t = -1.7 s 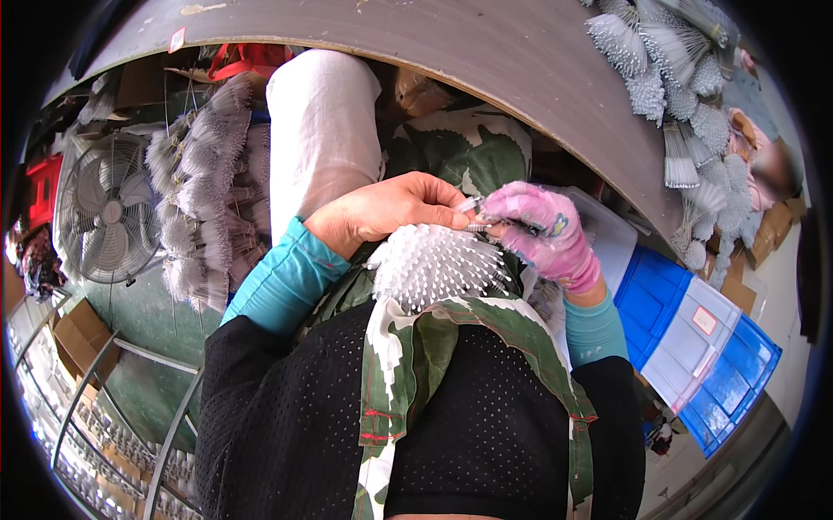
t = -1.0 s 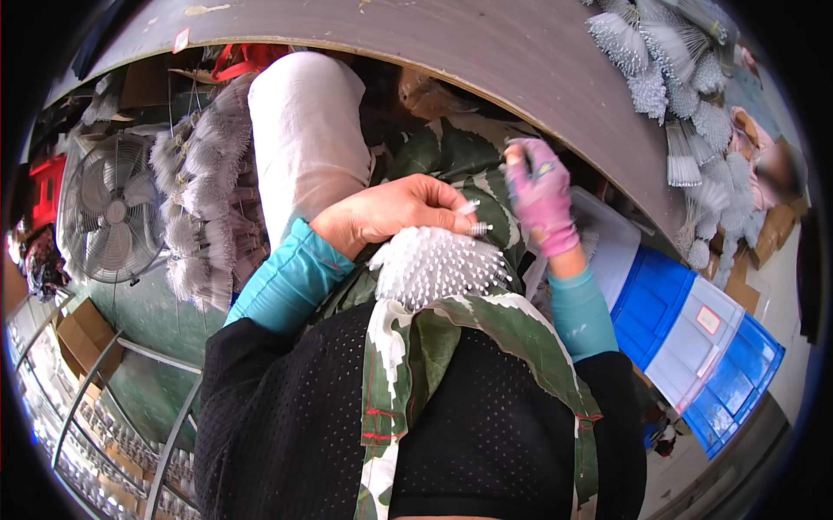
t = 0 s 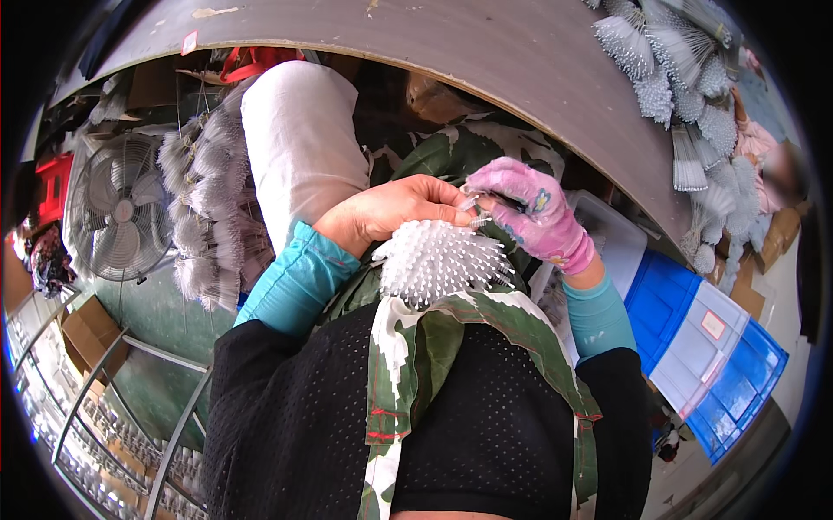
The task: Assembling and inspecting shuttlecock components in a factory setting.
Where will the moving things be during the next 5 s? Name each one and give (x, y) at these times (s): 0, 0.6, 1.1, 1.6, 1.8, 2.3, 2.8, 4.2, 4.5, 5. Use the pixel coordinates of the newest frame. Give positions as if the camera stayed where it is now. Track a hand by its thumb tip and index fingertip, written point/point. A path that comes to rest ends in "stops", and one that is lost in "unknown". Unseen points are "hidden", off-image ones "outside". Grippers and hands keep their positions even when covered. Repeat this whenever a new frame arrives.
bundle of white wire brushes: (440, 259) (453, 262) (454, 261) (455, 261) (455, 261) (455, 261) (451, 248) (454, 113) (450, 118) (457, 120)
small blue-handled thread snips: (495, 199) (520, 205) (517, 209) (527, 207) (523, 213) (521, 214) (514, 209) (464, 196) (461, 175) (516, 103)
left hand: (468, 219)/(473, 224) (484, 227)/(489, 231) (485, 226)/(487, 232) (487, 226)/(490, 231) (488, 229)/(490, 233) (491, 229)/(491, 233) (478, 211)/(483, 222) (456, 149)/(423, 100) (468, 142)/(448, 102) (466, 143)/(456, 118)
right hand: (490, 203)/(477, 181) (514, 184)/(519, 215) (506, 196)/(527, 222) (515, 188)/(531, 218) (512, 199)/(533, 229) (511, 204)/(528, 224) (502, 223)/(495, 204) (450, 144)/(474, 113) (464, 160)/(484, 114) (500, 108)/(495, 92)

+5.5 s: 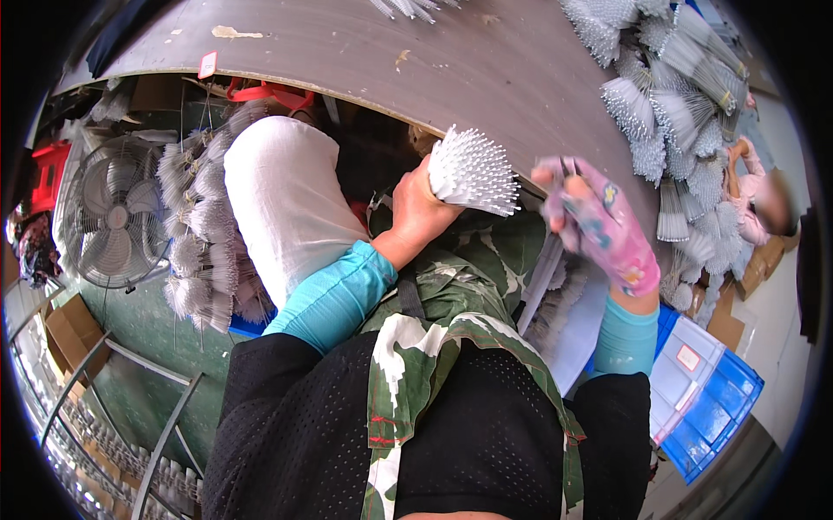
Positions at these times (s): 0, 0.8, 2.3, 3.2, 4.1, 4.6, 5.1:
bundle of white wire brushes: (471, 172) (468, 174) (447, 164) (454, 164) stops
small blue-handled thread snips: (562, 195) (536, 202) (520, 197) (507, 200) (522, 192) (527, 190) (512, 200)
left hand: (470, 193)/(453, 163) (489, 230)/(494, 182) (472, 198)/(472, 170) (466, 193)/(470, 166) stops
right hand: (565, 179)/(540, 177) (507, 195)/(517, 175) (501, 189)/(505, 177) (495, 203)/(502, 181) (501, 194)/(495, 183) (504, 197)/(510, 175) (497, 201)/(501, 183)

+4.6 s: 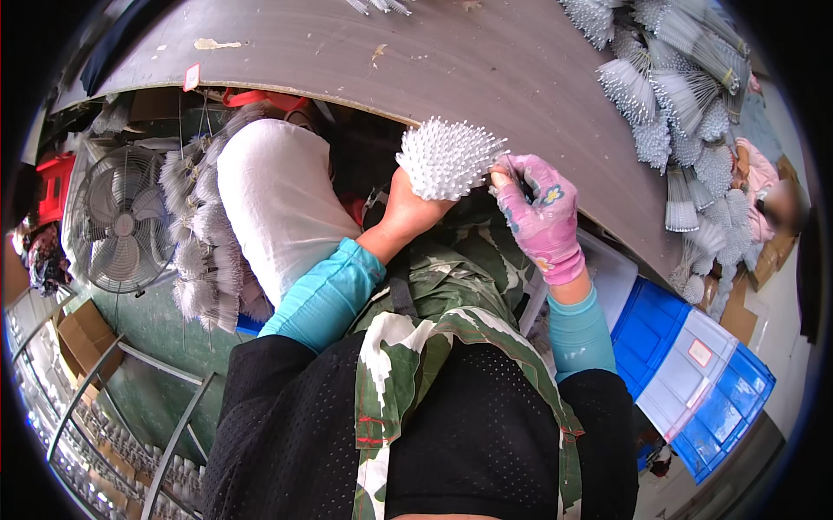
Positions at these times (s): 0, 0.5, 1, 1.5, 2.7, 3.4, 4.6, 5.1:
small blue-handled thread snips: (519, 181) (503, 192) (521, 186) (504, 185) (506, 188) (515, 186) (506, 205) (501, 214)
left hand: (462, 184)/(464, 156) (461, 186)/(464, 157) (457, 180)/(464, 158) (457, 180)/(459, 152) (456, 180)/(465, 156) (460, 180)/(459, 150) (462, 185)/(446, 145) (463, 184)/(447, 143)
right hand: (496, 188)/(502, 165) (489, 193)/(490, 174) (518, 194)/(507, 192) (504, 192)/(506, 190) (487, 195)/(487, 178) (494, 191)/(488, 188) (510, 184)/(493, 216) (494, 190)/(487, 217)

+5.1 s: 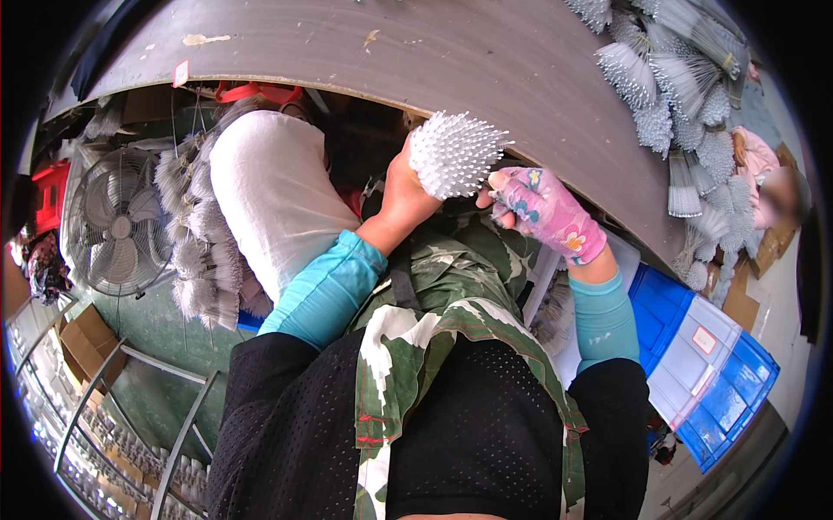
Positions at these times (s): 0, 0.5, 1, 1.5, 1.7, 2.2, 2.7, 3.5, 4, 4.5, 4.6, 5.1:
right hand: (494, 176)/(487, 204) (489, 179)/(494, 202) (494, 176)/(491, 208) (491, 172)/(486, 204) (500, 169)/(491, 204) (497, 182)/(499, 216) (489, 189)/(499, 212) (482, 186)/(502, 209) (489, 181)/(511, 187) (486, 181)/(507, 175) (486, 180)/(506, 172) (484, 172)/(517, 192)

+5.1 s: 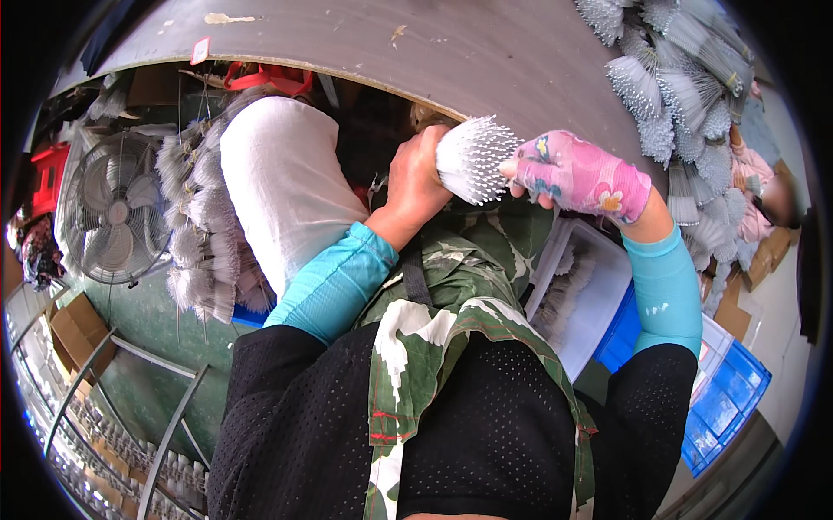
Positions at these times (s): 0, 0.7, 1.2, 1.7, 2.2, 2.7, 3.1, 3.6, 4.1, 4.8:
small blue-handled thread snips: hidden hidden hidden hidden hidden (520, 205) (511, 212) (515, 219) (541, 184) (519, 184)
left hand: (465, 166)/(452, 138) (461, 165)/(452, 137) (465, 169)/(449, 137) (462, 168)/(449, 139) (464, 167)/(451, 140) (476, 174)/(455, 146) (474, 174)/(454, 146) (475, 174)/(458, 142) (486, 175)/(479, 137) (487, 176)/(472, 147)
right hand: (502, 171)/(529, 192) (501, 154)/(519, 185) (499, 160)/(519, 187) (484, 159)/(513, 186) (486, 161)/(513, 184) (520, 194)/(529, 228) (510, 200)/(514, 233) (522, 206)/(512, 233) (544, 169)/(537, 196) (514, 172)/(528, 196)

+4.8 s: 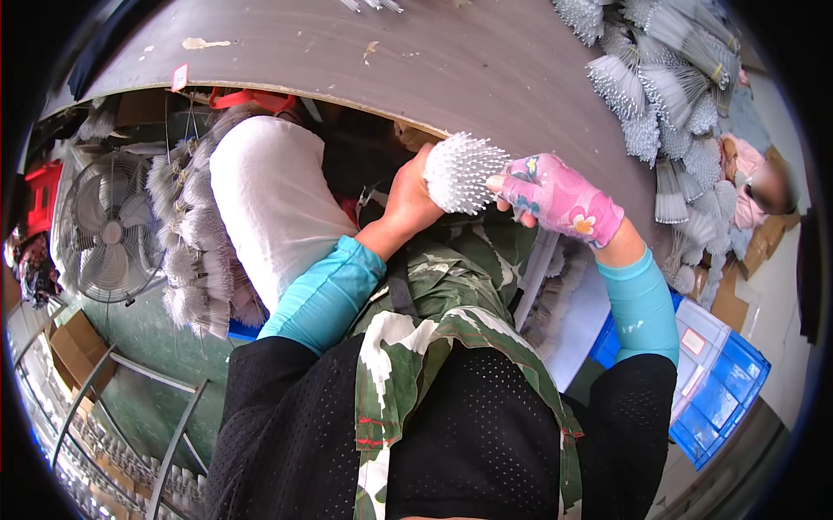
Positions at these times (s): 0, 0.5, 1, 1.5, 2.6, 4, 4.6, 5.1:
bundle of white wire brushes: (463, 173) (464, 174) (465, 162) (502, 62) (498, 133) (486, 65) (504, 63) (515, 68)
small blue-handled thread snips: (498, 195) (499, 194) (567, 151) (569, 17) (530, 76) (504, 45) (601, 9) (628, 79)
left hand: (469, 186)/(452, 158) (466, 185)/(448, 161) (474, 203)/(467, 156) (505, 132)/(511, 80) (520, 139)/(513, 162) (523, 116)/(505, 64) (516, 113)/(483, 60) (522, 109)/(479, 62)
right hand: (492, 183)/(509, 206) (492, 183)/(512, 210) (556, 140)/(542, 164) (583, 10)/(542, 18) (535, 68)/(513, 52) (459, 84)/(517, 10) outside (592, 60)/(586, 55)

